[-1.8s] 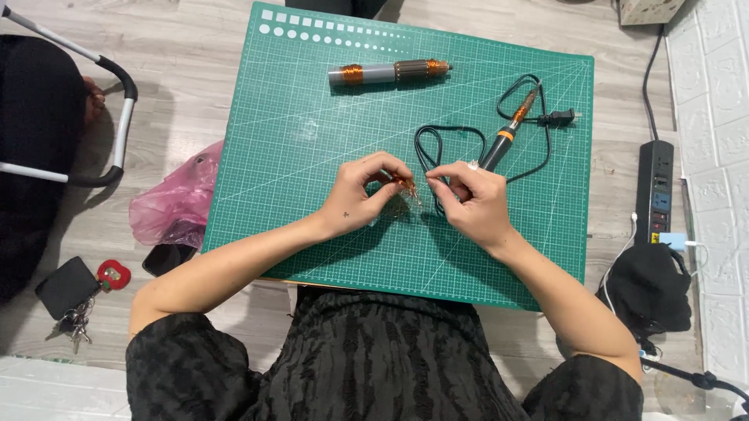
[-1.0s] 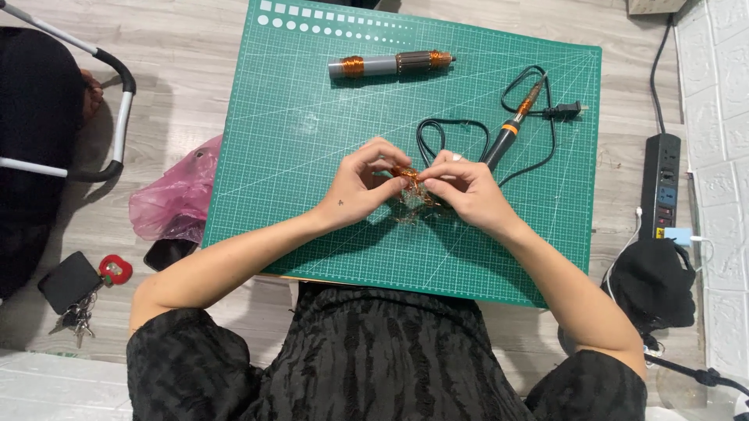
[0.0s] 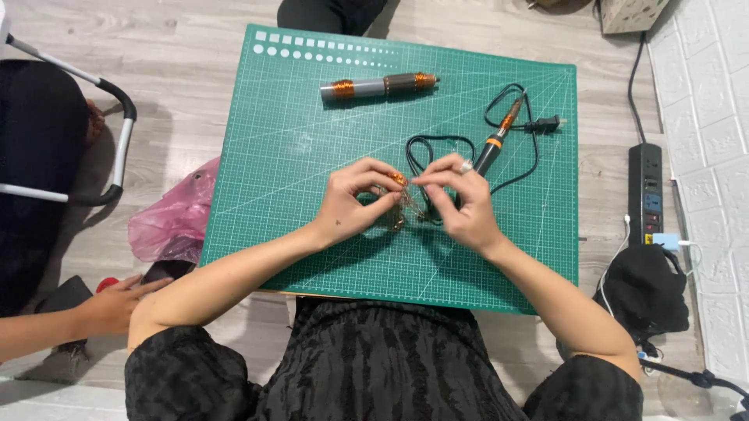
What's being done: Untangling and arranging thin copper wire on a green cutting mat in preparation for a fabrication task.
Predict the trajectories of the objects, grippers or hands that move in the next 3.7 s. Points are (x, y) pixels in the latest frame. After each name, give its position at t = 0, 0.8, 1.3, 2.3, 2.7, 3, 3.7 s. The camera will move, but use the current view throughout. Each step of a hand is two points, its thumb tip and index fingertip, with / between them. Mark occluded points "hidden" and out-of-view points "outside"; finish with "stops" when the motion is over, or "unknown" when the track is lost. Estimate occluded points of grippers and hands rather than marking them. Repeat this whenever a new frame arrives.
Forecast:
tangled bundle of thin copper wire: (401, 192) (400, 196) (396, 192) (370, 164) (334, 131) (315, 113) (298, 108)
left hand: (400, 193)/(402, 188) (403, 202)/(399, 200) (396, 191)/(394, 193) (371, 165)/(370, 169) (340, 132)/(339, 137) (319, 113)/(319, 120) (304, 115)/(302, 112)
right hand: (427, 183)/(414, 181) (406, 212)/(407, 211) (409, 213)/(413, 215) (447, 245)/(441, 269) (442, 222)/(431, 207) (478, 245)/(470, 255) (527, 271)/(515, 284)

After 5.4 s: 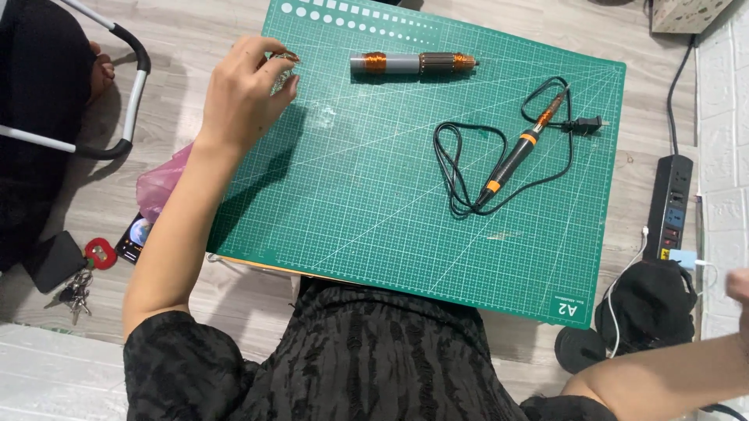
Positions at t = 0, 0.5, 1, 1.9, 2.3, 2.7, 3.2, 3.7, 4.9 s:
tangled bundle of thin copper wire: (284, 63) (272, 61) (171, 14) (413, 130) (428, 164) (424, 171) (426, 171) (424, 178) (405, 151)
left hand: (290, 69)/(291, 67) (281, 68)/(280, 60) (176, 10)/outside (416, 153)/(421, 135) (426, 176)/(427, 151) (427, 183)/(427, 159) (427, 178)/(426, 159) (427, 184)/(429, 175) (406, 150)/(399, 158)

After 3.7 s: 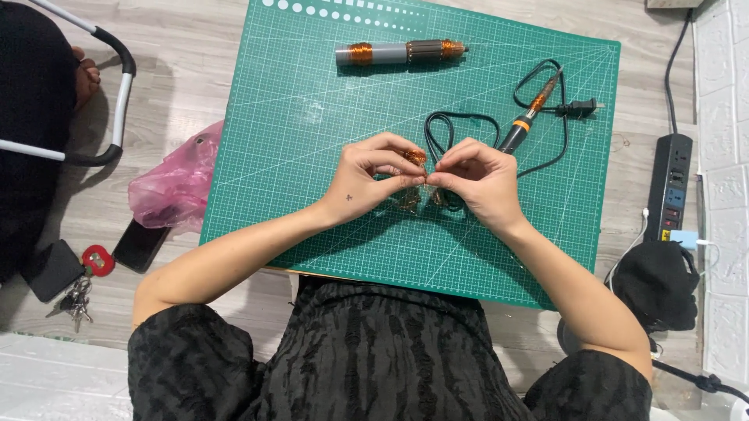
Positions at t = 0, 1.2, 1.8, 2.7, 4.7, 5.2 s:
tangled bundle of thin copper wire: (419, 172) (397, 146) (383, 123) (299, 50) (234, 39) (277, 55)
left hand: (422, 178)/(423, 169) (398, 144)/(392, 153) (382, 121)/(379, 134) (306, 65)/(306, 61) (241, 35)/(242, 23) (294, 62)/(297, 55)
right hand: (429, 177)/(442, 163) (427, 205)/(431, 207) (443, 242)/(424, 234) (522, 285)/(499, 288) unknown

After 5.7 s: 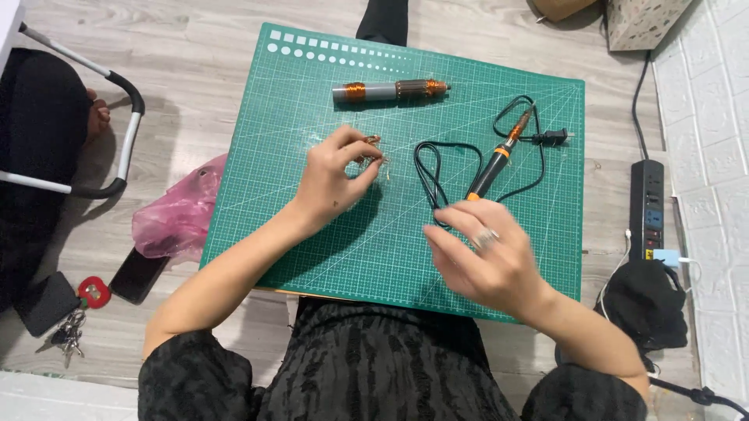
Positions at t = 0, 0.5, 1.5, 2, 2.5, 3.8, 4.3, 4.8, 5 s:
tangled bundle of thin copper wire: (373, 150) (349, 127) (184, 35) (165, 39) (238, 58) (384, 164) (383, 169) (389, 176) (400, 193)
left hand: (379, 157)/(380, 156) (357, 138)/(357, 138) (188, 39)/(189, 48) (185, 43)/(175, 50) (239, 66)/(236, 64) (388, 167)/(391, 149) (385, 164)/(388, 150) (389, 176)/(396, 166) (398, 190)/(409, 181)
right hand: (439, 229)/(428, 224) (409, 269)/(398, 240) unknown

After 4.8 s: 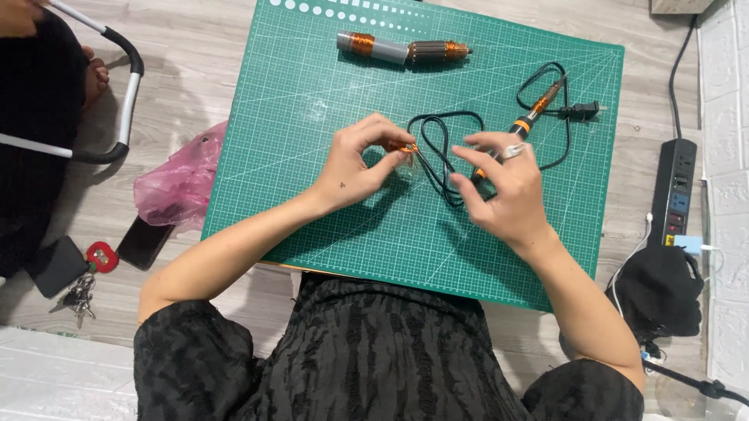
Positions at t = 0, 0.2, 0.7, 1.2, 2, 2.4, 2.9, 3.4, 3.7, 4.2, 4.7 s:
tangled bundle of thin copper wire: (406, 151) (417, 170) (414, 184) (424, 176) (421, 170) (425, 176) (430, 182) (434, 183) (433, 181) (434, 188) (427, 190)
left hand: (406, 151)/(414, 140) (415, 167)/(428, 158) (421, 185)/(427, 183) (415, 165)/(422, 161) (422, 177)/(425, 159) (421, 179)/(428, 156) (423, 183)/(427, 178) (424, 177)/(426, 191) (422, 175)/(423, 188) (421, 177)/(424, 179) (419, 184)/(425, 163)
right hand: (455, 167)/(453, 153) (437, 183)/(440, 159) (434, 193)/(435, 191) (448, 179)/(446, 180) (454, 169)/(448, 173) (456, 170)/(454, 165) (464, 166)/(465, 163) (464, 168)/(461, 166) (467, 166)/(463, 165) (461, 172)/(452, 173) (445, 188)/(440, 184)

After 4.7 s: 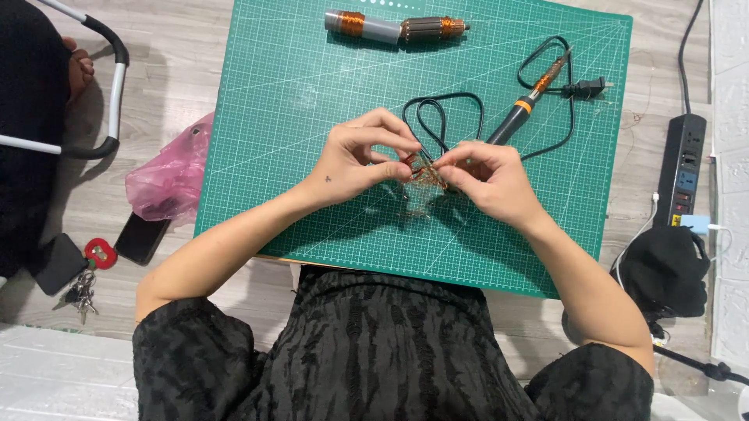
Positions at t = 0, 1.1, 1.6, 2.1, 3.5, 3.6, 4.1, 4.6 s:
tangled bundle of thin copper wire: (424, 174) (431, 169) (429, 171) (422, 167) (345, 76) (338, 68) (241, 10) (247, 8)
left hand: (415, 169)/(420, 146) (419, 174)/(427, 138) (421, 171)/(416, 161) (416, 163)/(434, 152) (347, 84)/(367, 85) (341, 75)/(359, 76) (254, 22)/(270, 9) (264, 27)/(274, 7)
right hand: (443, 171)/(437, 168) (442, 167)/(435, 158) (436, 170)/(443, 153) (433, 177)/(433, 171) (508, 249)/(484, 250) (511, 251)/(493, 257) (556, 265)/(491, 245) (620, 229)/(601, 250)

